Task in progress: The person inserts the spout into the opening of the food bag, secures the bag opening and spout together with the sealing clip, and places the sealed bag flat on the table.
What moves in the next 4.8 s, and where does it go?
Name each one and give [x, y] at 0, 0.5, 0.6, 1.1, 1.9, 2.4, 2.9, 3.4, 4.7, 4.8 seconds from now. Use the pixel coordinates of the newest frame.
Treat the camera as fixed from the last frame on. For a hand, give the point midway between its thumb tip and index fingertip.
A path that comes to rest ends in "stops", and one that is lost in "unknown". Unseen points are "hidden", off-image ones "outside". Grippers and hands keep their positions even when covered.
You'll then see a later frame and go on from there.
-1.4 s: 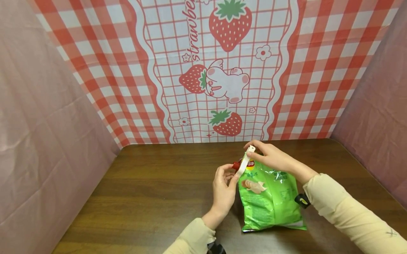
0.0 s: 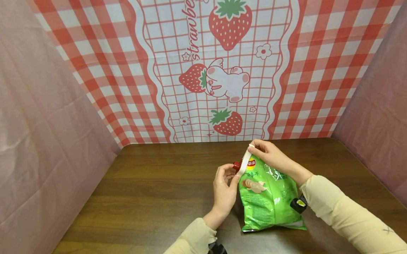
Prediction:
green chip bag: [270, 192] [269, 191] [269, 191] [266, 190] [262, 189] [259, 188] [255, 186] [251, 186] [248, 183] [248, 183]
white sealing clip: [245, 160] [244, 160] [244, 160] [241, 159] [238, 159] [235, 157] [231, 156] [228, 156] [223, 156] [223, 155]
red spout: [237, 166] [236, 166] [236, 166] [233, 165] [230, 164] [227, 162] [224, 161] [221, 159] [217, 157] [217, 157]
left hand: [241, 169] [239, 169] [239, 169] [237, 167] [234, 167] [231, 166] [228, 164] [225, 162] [221, 165] [221, 166]
right hand: [252, 151] [251, 150] [250, 149] [260, 147] [272, 148] [276, 153] [272, 160] [266, 171] [261, 175] [261, 175]

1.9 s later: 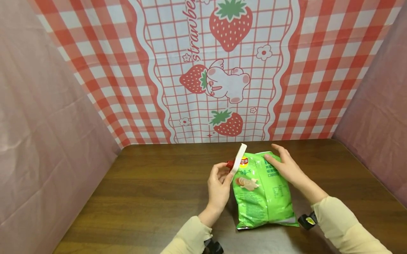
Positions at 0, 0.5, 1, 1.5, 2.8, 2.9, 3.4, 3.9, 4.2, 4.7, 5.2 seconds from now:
green chip bag: [263, 190] [259, 189] [255, 187] [251, 187] [248, 184] [248, 184] [247, 182] [244, 180] [242, 180] [238, 179] [237, 179]
white sealing clip: [238, 159] [235, 158] [231, 157] [228, 157] [223, 156] [223, 156] [223, 155] [220, 155] [219, 154] [215, 154] [214, 155]
red spout: [230, 164] [227, 163] [224, 161] [221, 159] [218, 158] [218, 158] [219, 153] [216, 152] [215, 152] [211, 152] [209, 153]
left hand: [234, 168] [231, 166] [228, 164] [225, 163] [221, 165] [221, 167] [223, 176] [223, 177] [222, 176] [217, 174] [216, 175]
right hand: [272, 149] [277, 154] [273, 161] [267, 172] [261, 176] [261, 176] [260, 174] [257, 172] [256, 171] [251, 170] [252, 169]

